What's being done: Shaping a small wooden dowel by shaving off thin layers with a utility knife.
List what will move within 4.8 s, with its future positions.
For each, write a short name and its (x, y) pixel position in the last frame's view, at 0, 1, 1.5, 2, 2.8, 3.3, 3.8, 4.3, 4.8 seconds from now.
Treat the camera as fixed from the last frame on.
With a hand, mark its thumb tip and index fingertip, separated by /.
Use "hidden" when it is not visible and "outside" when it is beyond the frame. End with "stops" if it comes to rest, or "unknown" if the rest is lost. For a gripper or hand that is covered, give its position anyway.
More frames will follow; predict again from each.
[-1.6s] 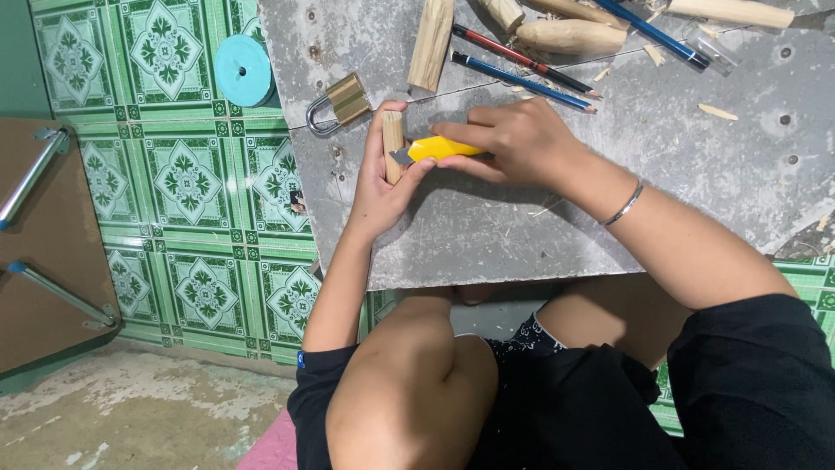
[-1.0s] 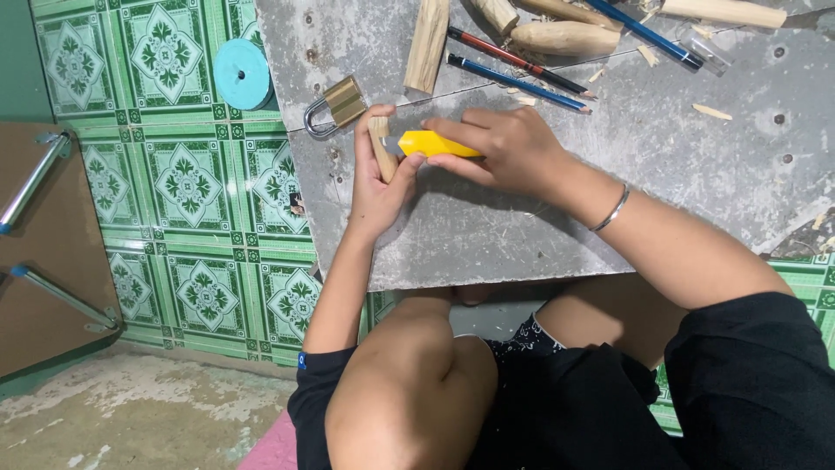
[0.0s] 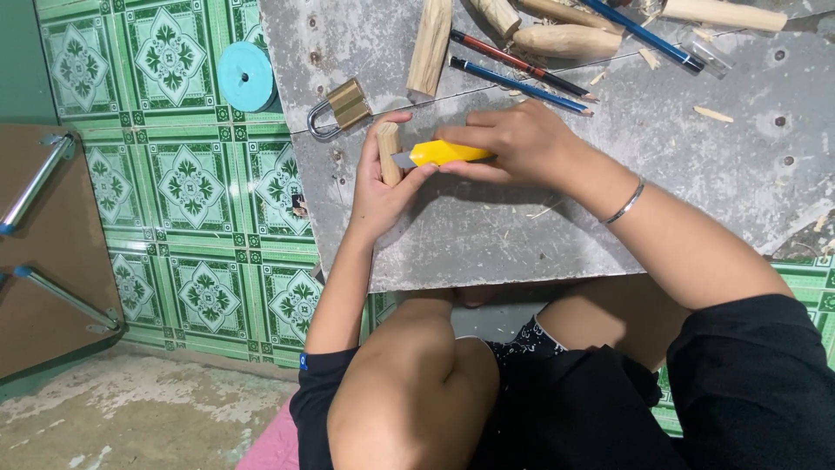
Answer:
short wooden dowel: (389, 154) (381, 153) (390, 151) (391, 158) (389, 155) (386, 154) (385, 156) (372, 150) (388, 154)
yellow utility knife: (445, 153) (441, 145) (440, 155) (439, 153) (440, 151) (439, 149) (436, 149) (430, 145) (445, 145)
left hand: (425, 160)/(393, 107) (424, 154)/(393, 109) (431, 158)/(382, 86) (426, 163)/(400, 114) (420, 159)/(391, 115) (426, 158)/(395, 117) (420, 156)/(390, 118) (412, 162)/(354, 113) (423, 154)/(391, 115)

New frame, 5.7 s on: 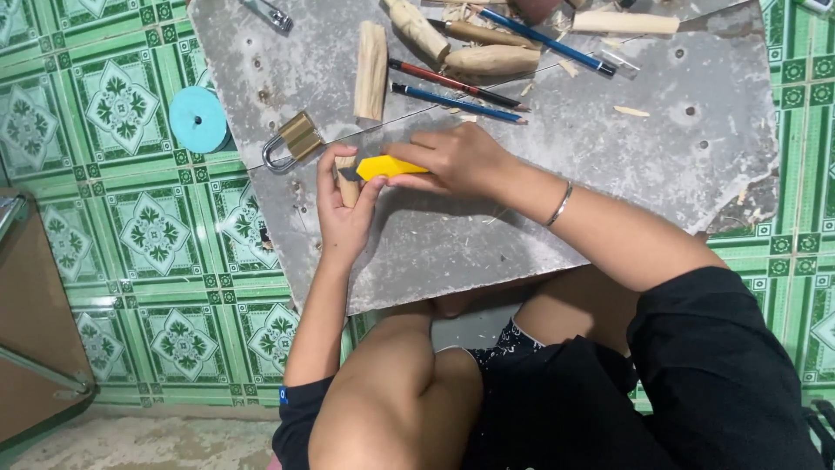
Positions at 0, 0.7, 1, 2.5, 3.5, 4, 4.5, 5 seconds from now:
left hand: (373, 177)/(341, 147) (383, 178)/(344, 124) (378, 173)/(344, 127) (383, 184)/(330, 130) (377, 176)/(333, 122) (377, 179)/(338, 131) (374, 181)/(341, 147) (375, 182)/(347, 154)

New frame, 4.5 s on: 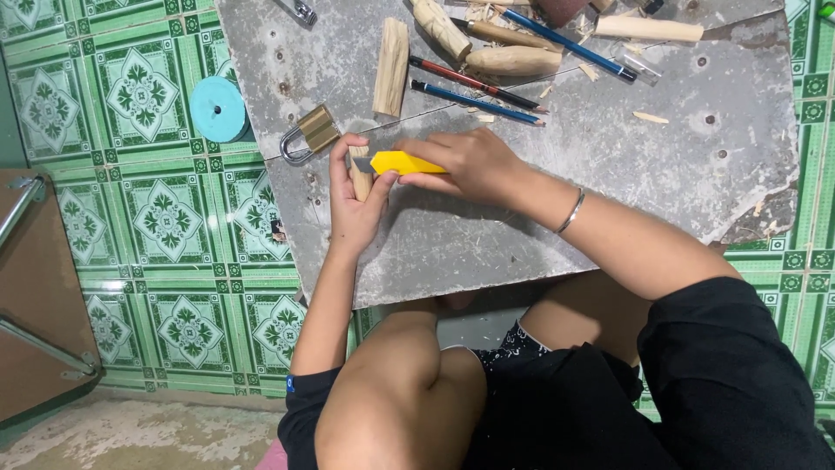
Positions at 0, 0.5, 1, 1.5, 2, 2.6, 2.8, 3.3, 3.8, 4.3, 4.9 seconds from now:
left hand: (388, 174)/(358, 139) (389, 175)/(364, 147) (390, 177)/(361, 149) (394, 177)/(358, 143) (404, 185)/(371, 151) (405, 186)/(365, 143) (404, 186)/(367, 145) (404, 184)/(367, 146) (401, 183)/(373, 153) (401, 184)/(368, 145) (403, 187)/(369, 148)

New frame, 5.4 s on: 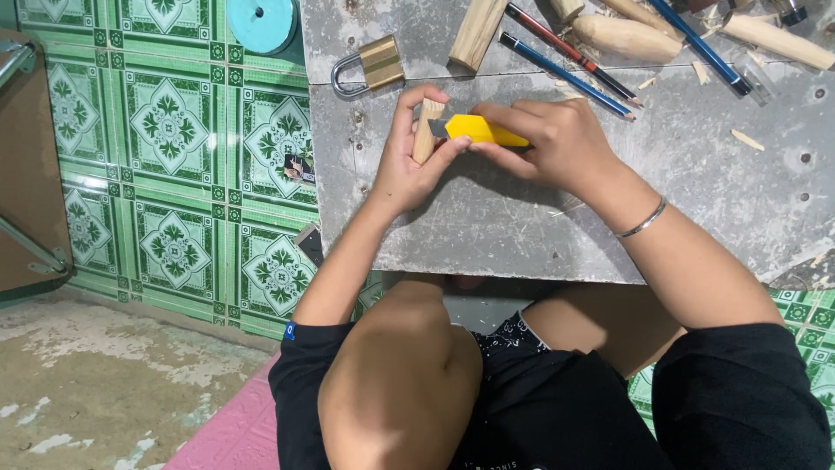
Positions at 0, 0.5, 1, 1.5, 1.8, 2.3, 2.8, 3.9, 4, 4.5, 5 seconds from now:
yellow utility knife: (479, 131) (480, 132) (480, 130) (478, 127) (479, 124) (481, 134) (481, 130) (481, 128) (480, 128) (478, 127) (489, 116)
left hand: (462, 145)/(441, 96) (462, 147)/(442, 98) (461, 141)/(439, 94) (458, 134)/(433, 92) (463, 133)/(433, 91) (464, 148)/(436, 89) (465, 147)/(434, 89) (465, 139)/(428, 89) (465, 138)/(428, 89) (470, 132)/(429, 81) (465, 135)/(426, 87)
right hand: (481, 139)/(479, 110) (484, 139)/(482, 110) (480, 139)/(479, 110) (477, 139)/(478, 108) (476, 139)/(477, 106) (482, 139)/(485, 110) (482, 138)/(487, 104) (478, 139)/(485, 108) (477, 139)/(483, 108) (475, 137)/(480, 105) (480, 131)/(486, 93)

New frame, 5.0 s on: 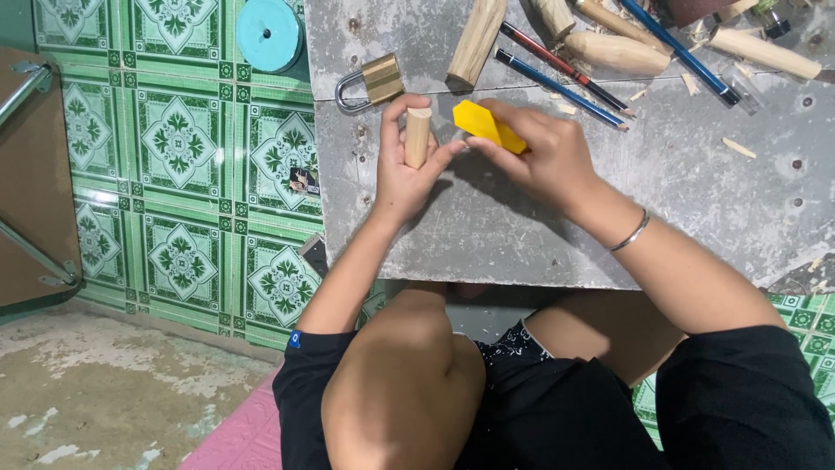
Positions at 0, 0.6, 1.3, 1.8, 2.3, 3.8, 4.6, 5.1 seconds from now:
yellow utility knife: (485, 125) (476, 143) (478, 146) (477, 141) (476, 139) (469, 153) (475, 133) (465, 154)
left hand: (462, 144)/(423, 99) (460, 148)/(430, 96) (458, 149)/(441, 102) (455, 145)/(438, 104) (458, 147)/(440, 114) (463, 156)/(434, 83) (457, 145)/(432, 92) (454, 160)/(422, 76)
right hand: (476, 140)/(481, 104) (471, 155)/(475, 127) (475, 157)/(476, 129) (475, 152)/(477, 125) (474, 149)/(478, 121) (471, 163)/(471, 138) (473, 146)/(476, 114) (470, 162)/(467, 137)

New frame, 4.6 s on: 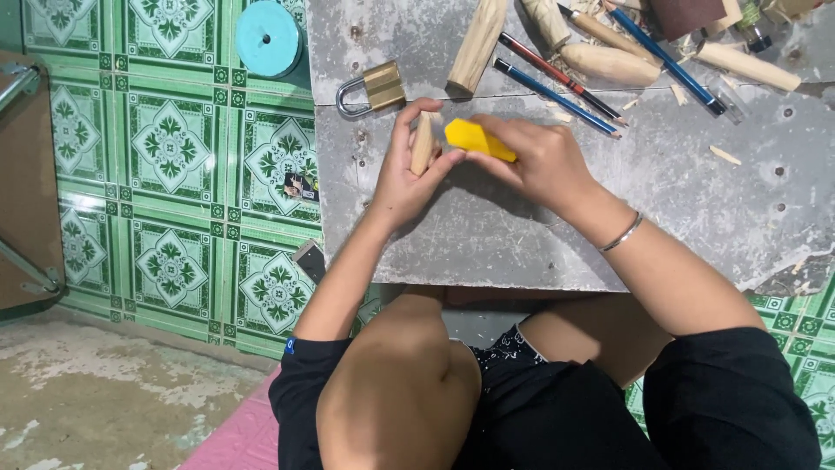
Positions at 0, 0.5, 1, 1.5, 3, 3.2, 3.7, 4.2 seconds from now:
yellow utility knife: (476, 140) (466, 161) (468, 156) (471, 142) (469, 150) (469, 150) (469, 156) (470, 157)
left hand: (458, 152)/(434, 99) (455, 167)/(426, 84) (460, 157)/(432, 71) (456, 148)/(430, 86) (409, 132)/(425, 98) (414, 134)/(423, 95) (452, 170)/(418, 83) (459, 162)/(422, 72)
right hand: (474, 153)/(477, 122) (471, 168)/(469, 144) (470, 166)/(467, 141) (470, 155)/(471, 126) (470, 162)/(468, 136) stops

